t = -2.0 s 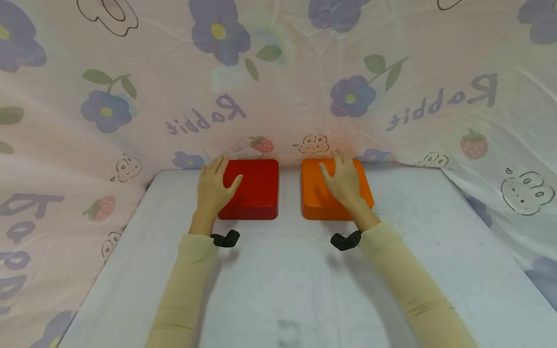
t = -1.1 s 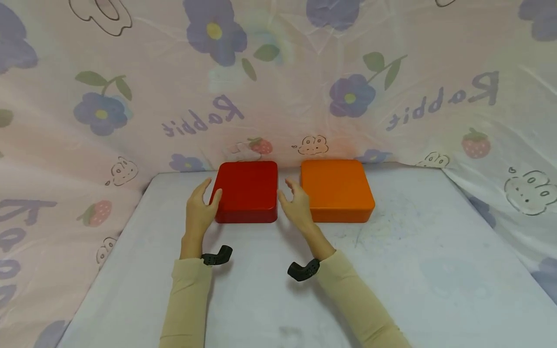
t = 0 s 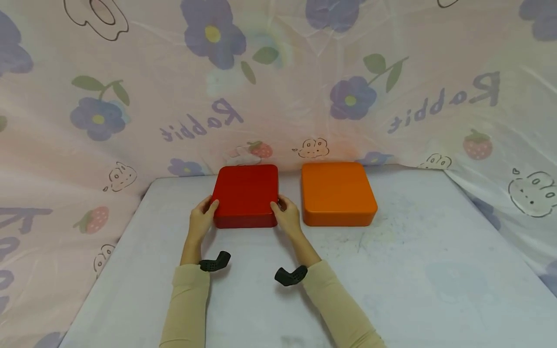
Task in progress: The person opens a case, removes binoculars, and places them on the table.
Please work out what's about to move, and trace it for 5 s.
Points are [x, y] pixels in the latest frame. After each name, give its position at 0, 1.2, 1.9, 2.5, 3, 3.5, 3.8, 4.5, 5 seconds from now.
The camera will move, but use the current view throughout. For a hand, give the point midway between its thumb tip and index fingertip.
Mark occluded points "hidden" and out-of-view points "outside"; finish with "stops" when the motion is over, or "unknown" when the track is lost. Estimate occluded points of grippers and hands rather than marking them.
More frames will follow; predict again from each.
red square lid: [245, 189] [244, 188] [244, 185] [245, 184] [246, 182] [242, 188] [241, 192] [237, 202] [230, 211]
left hand: [215, 198] [214, 197] [213, 195] [213, 194] [214, 191] [210, 198] [207, 199] [202, 206] [195, 214]
right hand: [277, 199] [276, 198] [277, 195] [280, 193] [281, 190] [278, 193] [277, 197] [276, 208] [271, 216]

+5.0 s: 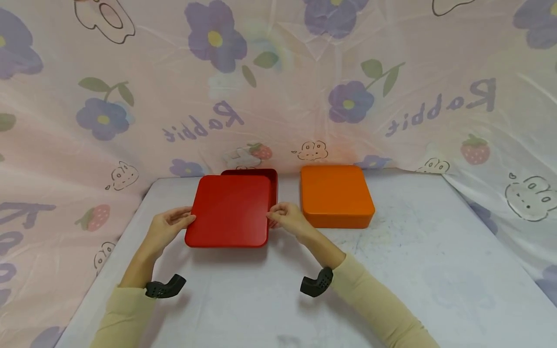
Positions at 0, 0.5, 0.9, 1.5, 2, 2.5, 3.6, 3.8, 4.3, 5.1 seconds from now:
red square lid: [229, 210] [221, 219] [210, 227] [198, 238] [190, 246] [177, 257] [165, 266] [161, 267] [159, 271] [157, 275]
left hand: [194, 213] [184, 221] [174, 227] [161, 236] [151, 243] [141, 252] [126, 262] [124, 263] [124, 265] [126, 270]
right hand: [269, 216] [261, 226] [250, 235] [238, 244] [229, 253] [218, 264] [203, 271] [200, 273] [197, 275] [195, 279]

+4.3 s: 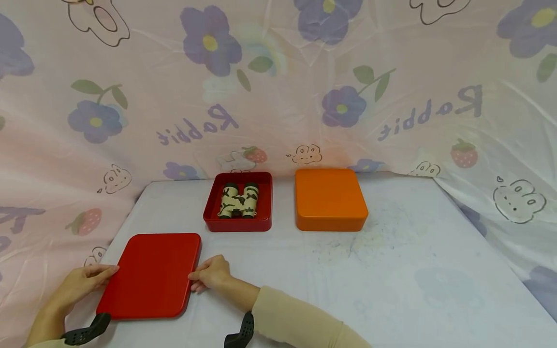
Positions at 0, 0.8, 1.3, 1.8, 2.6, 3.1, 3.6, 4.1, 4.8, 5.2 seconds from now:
left hand: [115, 270] [118, 275] [118, 275] [118, 275] [123, 258] [135, 245] [159, 230] [176, 219] [190, 207] [199, 202]
right hand: [190, 279] [188, 283] [188, 282] [190, 281] [193, 275] [195, 266] [203, 264] [206, 257] [222, 228] [238, 208]

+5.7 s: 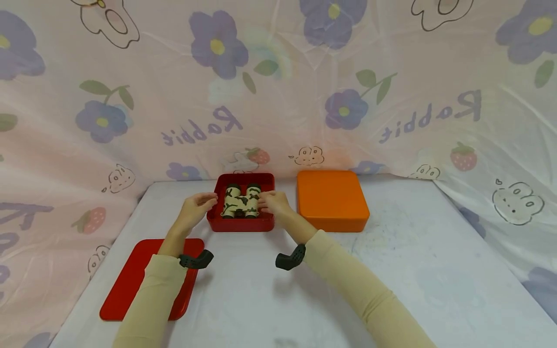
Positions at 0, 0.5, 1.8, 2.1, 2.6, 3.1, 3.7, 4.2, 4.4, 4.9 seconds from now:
camouflage binoculars: [241, 202] [241, 202] [242, 201] [242, 201] [241, 201] [242, 198] [241, 196] [239, 192] stops
left hand: [217, 198] [223, 193] [227, 194] [228, 195] [230, 197] [229, 191] [229, 189] [226, 186] stops

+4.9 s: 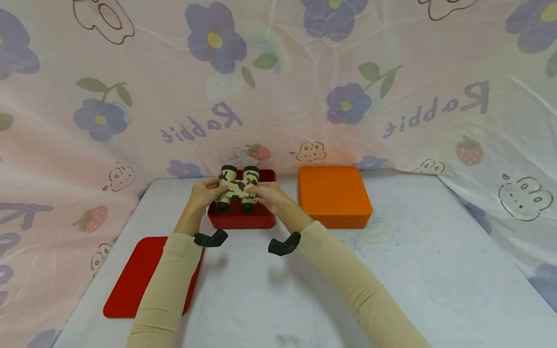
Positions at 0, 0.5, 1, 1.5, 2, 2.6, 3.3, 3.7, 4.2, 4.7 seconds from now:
camouflage binoculars: [238, 189] [237, 188] [237, 187] [237, 188] [234, 191] [233, 195] [234, 200] [234, 206] [237, 214] [237, 228]
left hand: [225, 182] [222, 182] [222, 181] [222, 182] [218, 185] [217, 189] [217, 195] [217, 199] [216, 209] [217, 223]
right hand: [253, 187] [254, 186] [257, 185] [257, 186] [255, 189] [254, 193] [256, 199] [258, 203] [260, 211] [261, 222]

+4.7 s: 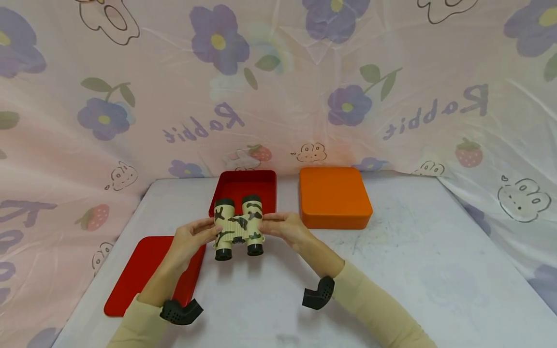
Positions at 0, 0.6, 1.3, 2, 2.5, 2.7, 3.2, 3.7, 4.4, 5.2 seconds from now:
camouflage binoculars: [238, 227] [238, 245] [237, 258] [238, 265] stops
left hand: [219, 223] [218, 240] [219, 252] [221, 260] [215, 253] [219, 238] [257, 216] [286, 202] [304, 189] [305, 199]
right hand: [262, 222] [261, 242] [260, 257] [259, 265] [264, 263] [272, 253] [299, 226] [327, 209] [376, 194] [373, 198]

